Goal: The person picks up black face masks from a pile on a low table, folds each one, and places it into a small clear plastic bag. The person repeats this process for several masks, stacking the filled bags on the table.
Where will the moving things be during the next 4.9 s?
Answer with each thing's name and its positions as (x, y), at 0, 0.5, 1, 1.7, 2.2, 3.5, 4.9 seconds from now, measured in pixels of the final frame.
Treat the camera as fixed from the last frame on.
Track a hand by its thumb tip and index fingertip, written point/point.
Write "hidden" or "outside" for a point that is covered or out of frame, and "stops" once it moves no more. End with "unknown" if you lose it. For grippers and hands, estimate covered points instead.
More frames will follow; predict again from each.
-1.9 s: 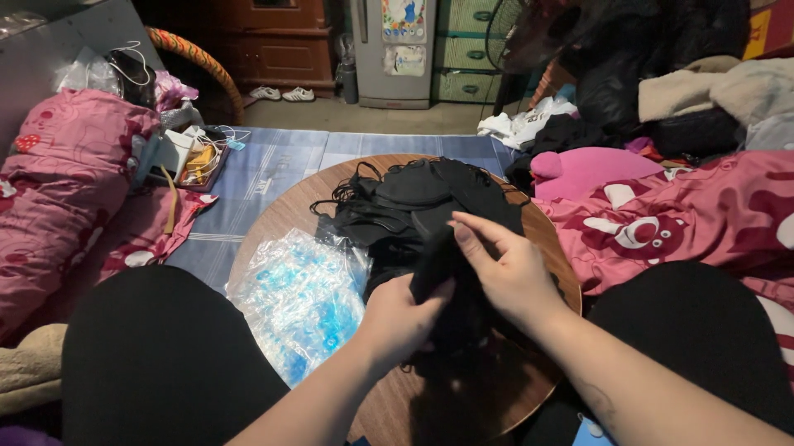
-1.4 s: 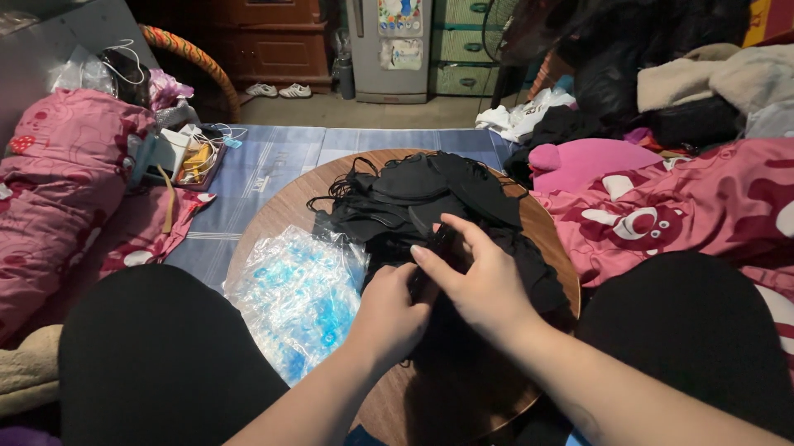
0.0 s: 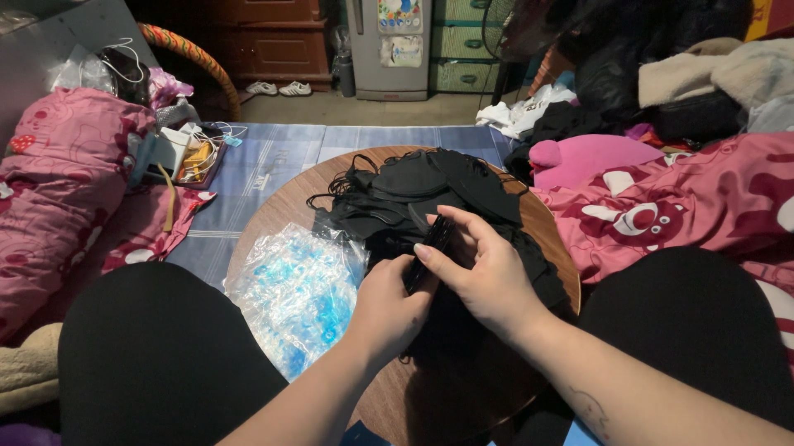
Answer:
stack of black face masks: (428, 256) (428, 257) (428, 258) (423, 256) (401, 251) (381, 250) (439, 260)
left hand: (438, 275)/(426, 281) (439, 274)/(424, 287) (435, 282)/(424, 289) (434, 261)/(437, 297) (390, 220)/(412, 260) (358, 211)/(376, 253) (429, 251)/(450, 276)
right hand: (418, 255)/(439, 208) (418, 255)/(438, 208) (417, 256)/(437, 210) (443, 234)/(432, 205) (467, 248)/(467, 225) (517, 262)/(518, 254) (469, 233)/(465, 227)

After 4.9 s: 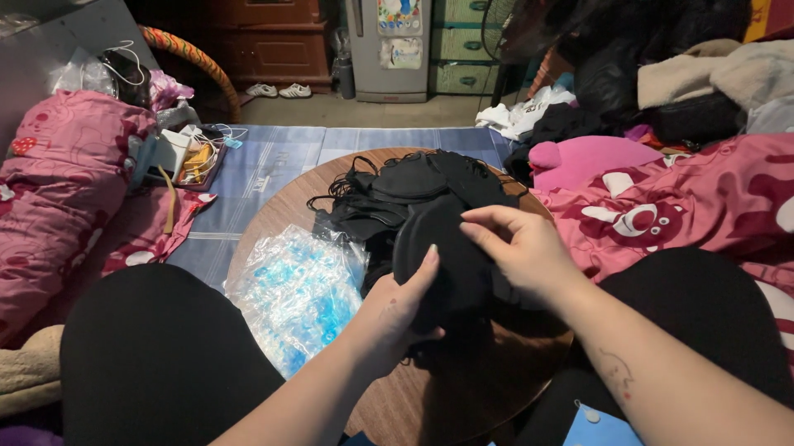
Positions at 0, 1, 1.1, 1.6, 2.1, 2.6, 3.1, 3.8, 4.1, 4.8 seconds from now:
stack of black face masks: (440, 258) (436, 268) (434, 274) (426, 250) (402, 241) (436, 257) (449, 246) stops
left hand: (431, 249)/(452, 274) (447, 290)/(443, 310) (448, 292)/(442, 315) (440, 266)/(433, 297) (413, 229)/(415, 271) (458, 268)/(446, 297) (352, 286)/(332, 296) (317, 282)/(311, 285) (312, 301)/(309, 309) (309, 306)/(311, 308)
right hand: (470, 232)/(466, 225) (440, 247)/(428, 220) (433, 258)/(420, 243) (440, 254)/(443, 202) (458, 257)/(460, 229) (449, 252)/(440, 253) (466, 220)/(462, 227) (456, 221)/(460, 240) (456, 224)/(456, 238) (452, 225)/(461, 248)

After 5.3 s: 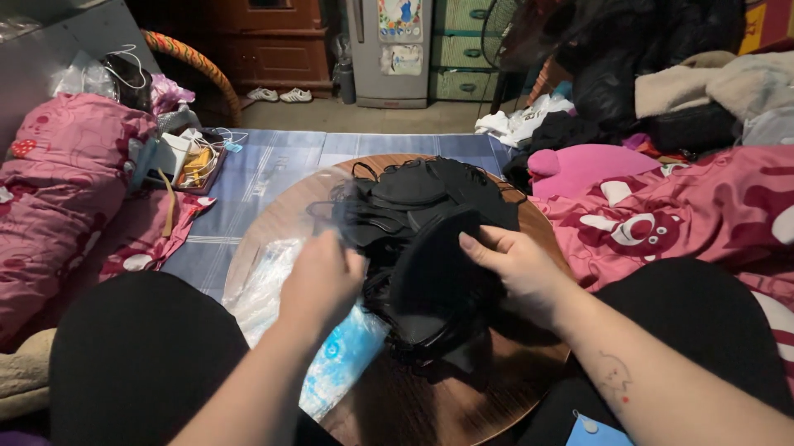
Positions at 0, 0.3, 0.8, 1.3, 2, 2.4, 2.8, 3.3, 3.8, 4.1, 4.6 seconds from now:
stack of black face masks: (434, 266) (425, 288) (460, 263) (471, 302) (433, 264) (434, 283) (438, 294) (455, 297) (464, 289) (454, 288) (462, 258)
small clear plastic bag: (325, 229) (398, 224) (417, 266) (412, 317) (417, 236) (434, 246) (429, 248) (405, 225) (416, 227) (416, 229) (441, 244)
left hand: (350, 257)/(340, 263) (420, 296)/(405, 277) (385, 234)/(357, 238) (385, 254)/(400, 286) (383, 231)/(394, 225) (413, 259)/(422, 253) (409, 254)/(418, 237) (423, 262)/(435, 229) (450, 274)/(456, 243) (439, 263)/(442, 230) (488, 307)/(508, 273)
right hand: (456, 234)/(449, 241) (443, 252)/(429, 253) (478, 228)/(471, 241) (471, 266)/(467, 272) (451, 254)/(446, 245) (442, 268)/(430, 250) (441, 270)/(432, 259) (460, 248)/(453, 255) (471, 230)/(462, 239) (449, 248)/(448, 247) (468, 259)/(457, 259)

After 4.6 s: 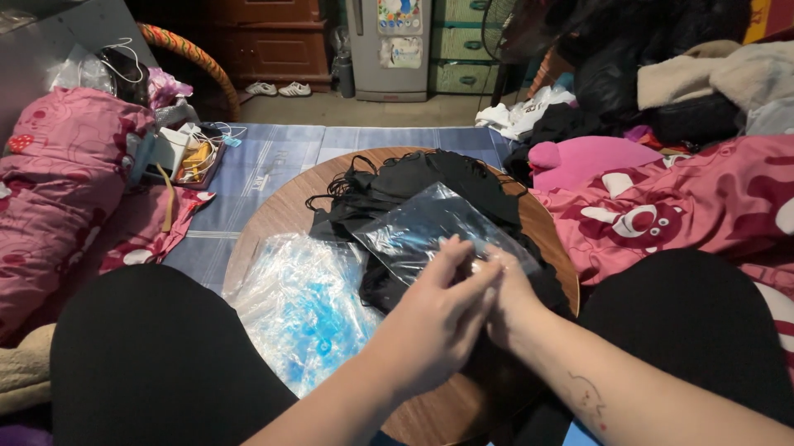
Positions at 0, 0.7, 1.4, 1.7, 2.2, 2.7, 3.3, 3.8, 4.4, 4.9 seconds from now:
stack of black face masks: (459, 251) (455, 251) (455, 252) (455, 251) (455, 252) (455, 252) (456, 253) (448, 251) (445, 272) (431, 289)
small clear plastic bag: (437, 238) (439, 240) (439, 241) (439, 241) (441, 242) (441, 243) (442, 244) (442, 242) (455, 266) (452, 279)
left hand: (485, 302)/(505, 267) (494, 322)/(513, 280) (495, 321)/(512, 282) (494, 321)/(513, 281) (494, 323)/(512, 281) (495, 321)/(511, 283) (495, 323)/(513, 283) (507, 328)/(509, 282) (381, 226)/(376, 238) (415, 238)/(405, 262)
right hand: (465, 252)/(454, 252) (471, 246)/(462, 246) (502, 288)/(494, 283) (502, 292)/(494, 287) (503, 295)/(495, 287) (505, 300)/(496, 290) (498, 270)/(489, 258) (483, 243)/(474, 229) (419, 262)/(437, 245) (414, 282)/(424, 260)

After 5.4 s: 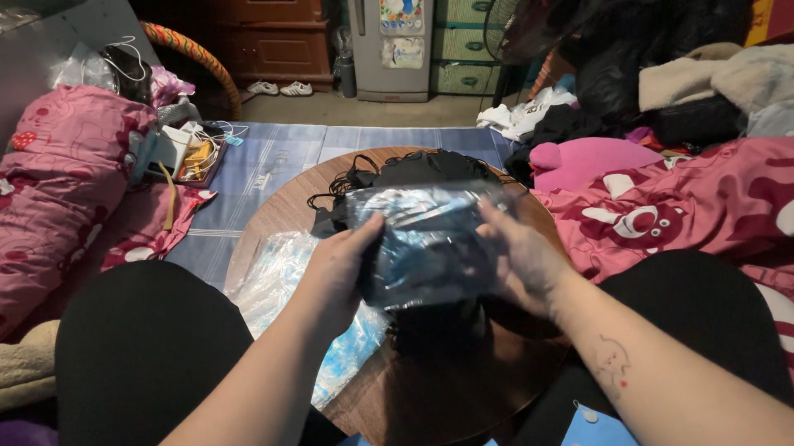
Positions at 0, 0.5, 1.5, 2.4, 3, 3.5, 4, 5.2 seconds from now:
stack of black face masks: (422, 254) (422, 227) (423, 229) (421, 217) (420, 221) (420, 224) (420, 227) (418, 231)
small clear plastic bag: (428, 245) (419, 221) (417, 226) (402, 214) (405, 226) (404, 228) stops
left hand: (383, 217)/(388, 239) (385, 228)/(389, 232) (426, 235)/(407, 243) (398, 209)/(388, 222) (408, 216)/(394, 229) (408, 216)/(390, 232) (411, 221)/(389, 236) (410, 223)/(389, 237)
right hand: (486, 199)/(466, 237) (475, 212)/(457, 215) (453, 229)/(451, 228) (439, 248)/(440, 240) (451, 222)/(461, 228) (452, 220)/(465, 228) (447, 222)/(457, 239) (446, 228)/(444, 240)

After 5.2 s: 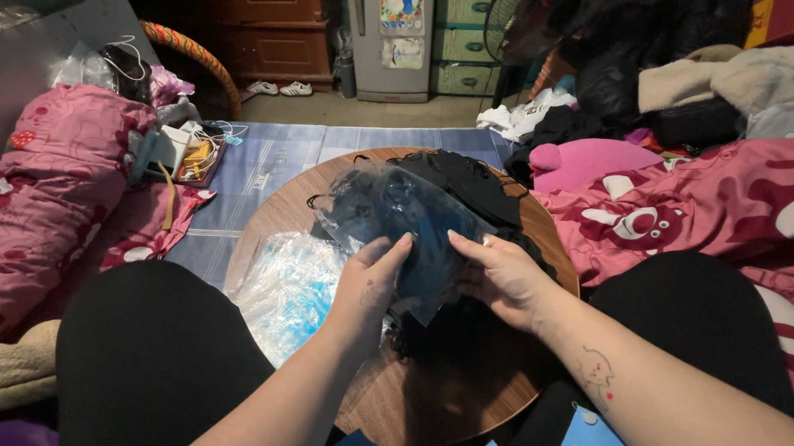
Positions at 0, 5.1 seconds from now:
left hand: (411, 225)/(390, 239) (422, 295)/(416, 301)

